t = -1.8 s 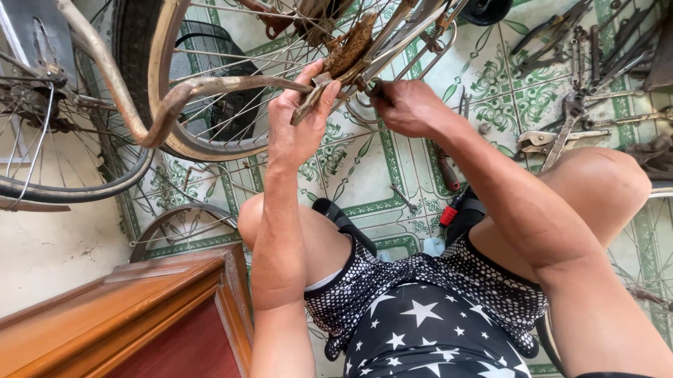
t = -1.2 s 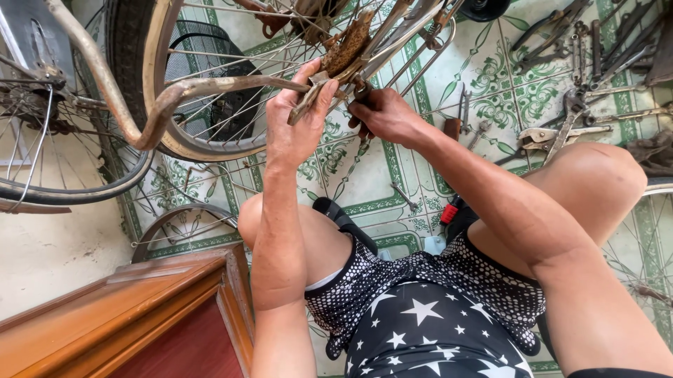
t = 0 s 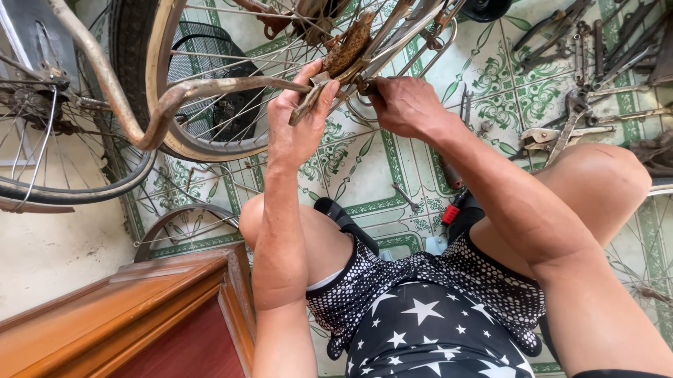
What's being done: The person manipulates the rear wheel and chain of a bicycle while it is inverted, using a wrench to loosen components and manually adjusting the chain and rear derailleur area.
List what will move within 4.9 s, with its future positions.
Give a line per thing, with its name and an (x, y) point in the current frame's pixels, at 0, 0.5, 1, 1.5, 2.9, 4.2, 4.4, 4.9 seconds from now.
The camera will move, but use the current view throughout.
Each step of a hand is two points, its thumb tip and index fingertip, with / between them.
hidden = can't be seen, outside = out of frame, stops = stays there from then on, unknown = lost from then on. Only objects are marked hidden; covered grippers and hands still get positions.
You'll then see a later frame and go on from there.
small metal combination wrench: (383, 96) (363, 126) (376, 96) (368, 109) (355, 127) (380, 113) (364, 125) (378, 98)
right hand: (374, 97)/(382, 103) (353, 113)/(354, 125) (364, 96)/(375, 104) (359, 105)/(368, 120) (348, 107)/(346, 119) (368, 104)/(374, 118) (354, 112)/(356, 124) (372, 99)/(376, 104)

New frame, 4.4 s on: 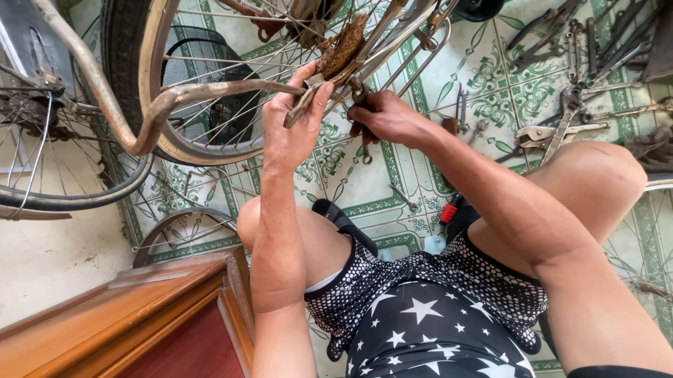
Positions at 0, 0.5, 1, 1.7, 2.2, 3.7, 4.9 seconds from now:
small metal combination wrench: (362, 124) (376, 97) (372, 108) (374, 96) (374, 90) (367, 105) (353, 119)
right hand: (352, 111)/(354, 124) (370, 98)/(374, 102) (361, 103)/(371, 120) (365, 98)/(377, 106) (373, 91)/(381, 93) (355, 99)/(367, 114) (344, 101)/(343, 115)

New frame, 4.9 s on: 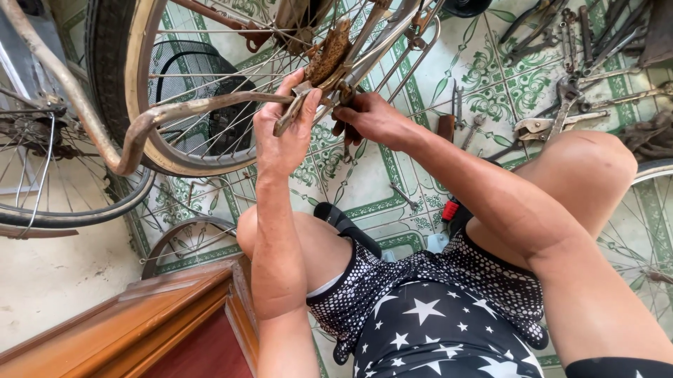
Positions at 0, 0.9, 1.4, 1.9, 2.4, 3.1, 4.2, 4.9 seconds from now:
small metal combination wrench: (347, 126) (363, 91) (359, 123) (358, 107) (352, 112) (366, 113) (365, 97) (374, 100)
right hand: (337, 109)/(336, 122) (354, 93)/(363, 91) (345, 113)/(348, 125) (347, 107)/(362, 123) (341, 112)/(351, 131) (352, 110)/(364, 121) (357, 99)/(368, 102) (368, 102)/(380, 106)

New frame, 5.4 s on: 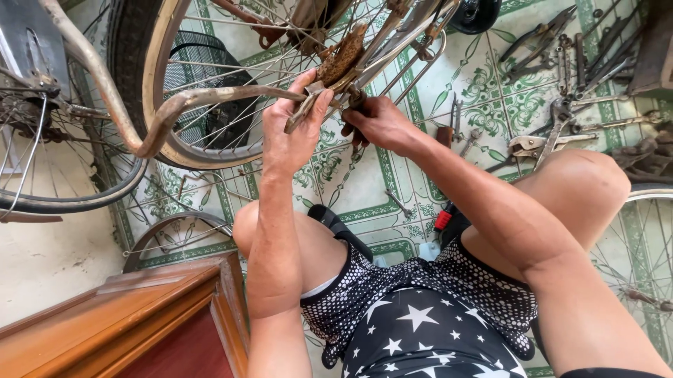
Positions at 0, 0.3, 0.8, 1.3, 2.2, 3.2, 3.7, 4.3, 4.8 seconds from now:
small metal combination wrench: (356, 128) (358, 127) (358, 130) (377, 102) (351, 133) (368, 112) (356, 133) (354, 126) (355, 138)
right hand: (346, 113)/(345, 123) (344, 112)/(348, 125) (344, 113)/(350, 129) (369, 103)/(378, 110) (344, 112)/(342, 125) (358, 106)/(370, 123) (347, 116)/(348, 130) (343, 111)/(342, 122) (343, 122)/(346, 131)

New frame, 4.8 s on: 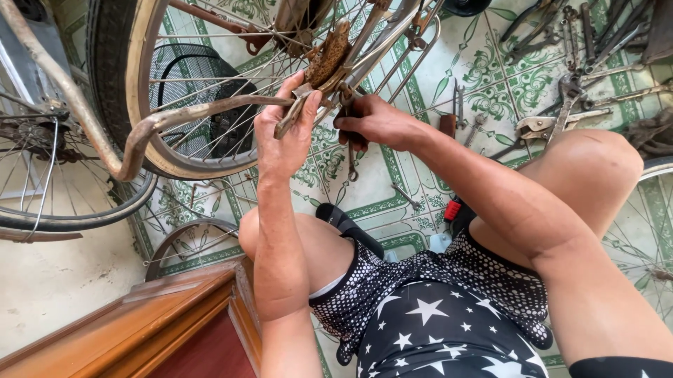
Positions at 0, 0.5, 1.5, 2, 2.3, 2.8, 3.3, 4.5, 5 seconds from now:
small metal combination wrench: (350, 138) (360, 131) (350, 138) (363, 102) (351, 135) (357, 112) (374, 110) (363, 111) (357, 106)
right hand: (337, 122)/(340, 131) (347, 118)/(355, 130) (339, 121)/(339, 130) (353, 105)/(365, 106) (339, 118)/(344, 132) (349, 112)/(359, 122) (364, 108)/(372, 118) (353, 112)/(356, 114) (352, 107)/(358, 115)

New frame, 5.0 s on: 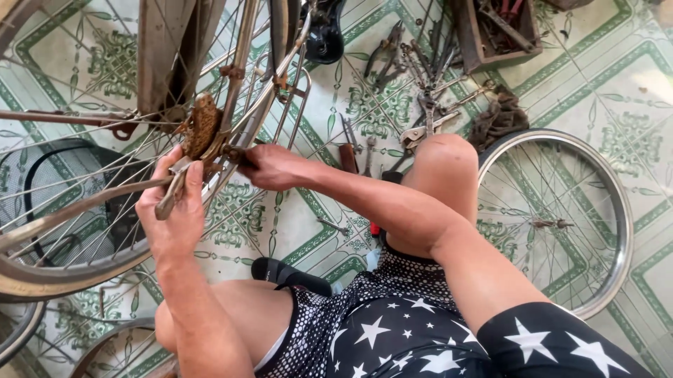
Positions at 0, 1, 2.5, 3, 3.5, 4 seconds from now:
small metal combination wrench: (244, 162) (244, 187) (254, 154) (246, 182) (244, 162) (245, 159)
left hand: (198, 164)/(180, 149) (186, 175)/(162, 158) (190, 172)/(168, 156) stops
right hand: (239, 165)/(249, 170) (226, 182)/(236, 190) (250, 159)/(257, 160) (228, 177)/(238, 186) (237, 161)/(249, 164) (238, 163)/(250, 162)

